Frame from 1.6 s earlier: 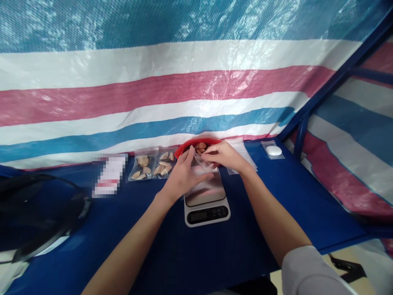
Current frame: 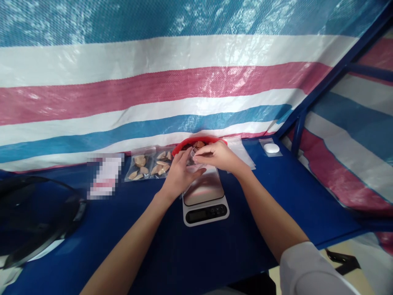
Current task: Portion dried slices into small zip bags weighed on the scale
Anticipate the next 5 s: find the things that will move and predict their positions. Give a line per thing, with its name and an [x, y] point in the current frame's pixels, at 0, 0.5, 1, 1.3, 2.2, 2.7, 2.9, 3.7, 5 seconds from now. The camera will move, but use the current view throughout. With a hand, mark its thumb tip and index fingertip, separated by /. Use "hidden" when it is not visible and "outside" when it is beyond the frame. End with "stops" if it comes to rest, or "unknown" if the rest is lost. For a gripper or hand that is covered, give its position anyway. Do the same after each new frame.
clear zip bag: [194, 162] [193, 162] [169, 163] [163, 164] [163, 164] [167, 164] [168, 164] [176, 166] [179, 166]
pinch of dried slices: hidden hidden hidden hidden hidden [192, 153] [194, 150] [198, 144] hidden
left hand: [203, 169]/[195, 148] [202, 166]/[195, 148] [185, 154]/[174, 140] [178, 153]/[169, 140] [178, 154]/[170, 142] [180, 155]/[173, 143] [182, 156]/[175, 144] [191, 163]/[185, 144] [194, 162]/[186, 142]
right hand: [196, 159]/[194, 161] [194, 158]/[191, 157] [200, 155]/[198, 156] [190, 158]/[186, 158] [188, 158]/[185, 159] [190, 154]/[187, 153] [193, 152]/[190, 150] [197, 147]/[193, 146] [197, 152]/[191, 150]

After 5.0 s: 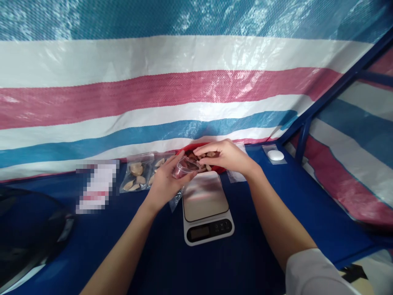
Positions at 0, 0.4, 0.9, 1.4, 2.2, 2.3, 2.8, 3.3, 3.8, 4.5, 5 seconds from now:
pinch of dried slices: hidden hidden hidden hidden [201, 161] [201, 160] [203, 159] [205, 156] [192, 165] [193, 167] [193, 172]
left hand: [196, 173]/[188, 150] [192, 170]/[184, 150] [191, 169]/[184, 150] [190, 170]/[184, 150] [192, 171]/[186, 152] [192, 171]/[186, 152] [192, 171]/[185, 152] [195, 173]/[188, 155] [198, 175]/[194, 162] [199, 177]/[192, 154] [196, 178]/[190, 154]
right hand: [200, 162]/[193, 160] [208, 163]/[204, 167] [204, 163]/[202, 163] [203, 163]/[202, 165] [201, 161]/[200, 162] [202, 160]/[200, 161] [203, 158]/[200, 157] [206, 152]/[203, 151] [196, 164]/[193, 170] [191, 169]/[187, 173] [191, 168]/[187, 171]

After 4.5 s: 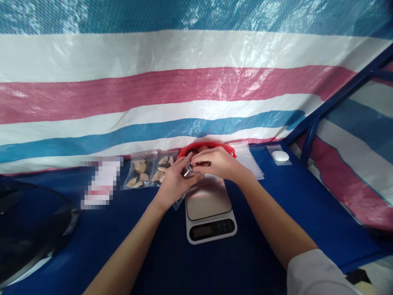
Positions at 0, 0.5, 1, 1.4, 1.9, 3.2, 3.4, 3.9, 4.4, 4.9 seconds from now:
clear zip bag: [187, 178] [189, 177] [186, 174] [190, 172] [193, 175] [208, 182] stops
pinch of dried slices: [196, 166] [197, 171] hidden hidden hidden [208, 185] stops
left hand: [203, 176]/[196, 152] [200, 177]/[193, 152] [201, 174]/[193, 151] [203, 177]/[195, 150] [201, 178]/[200, 153] [188, 198]/[189, 180] [176, 204]/[178, 186] [180, 210]/[178, 189] stops
right hand: [195, 167]/[191, 172] [194, 167]/[191, 170] [199, 165]/[194, 161] [200, 167]/[203, 173] [200, 172]/[200, 172] [240, 182]/[235, 178] [243, 186]/[239, 180] [238, 193]/[232, 178] stops

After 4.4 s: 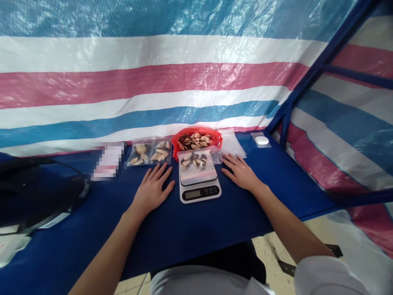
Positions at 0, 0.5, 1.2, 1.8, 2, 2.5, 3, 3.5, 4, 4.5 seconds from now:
pinch of dried slices: [196, 161] [196, 161] [199, 162] [200, 164] [200, 164] [198, 168] [201, 173] stops
left hand: [174, 182]/[172, 168] [173, 181]/[172, 168] [190, 167]/[193, 156] [193, 166]/[196, 159] [195, 158]/[198, 152] [202, 147]/[204, 144] [197, 148]/[198, 150] [193, 145]/[192, 148] stops
right hand: [223, 170]/[219, 159] [223, 170]/[219, 159] [216, 154]/[215, 149] [215, 159]/[213, 152] [213, 157]/[209, 151] [209, 146]/[203, 143] [210, 145]/[208, 139] [207, 146]/[206, 145] stops

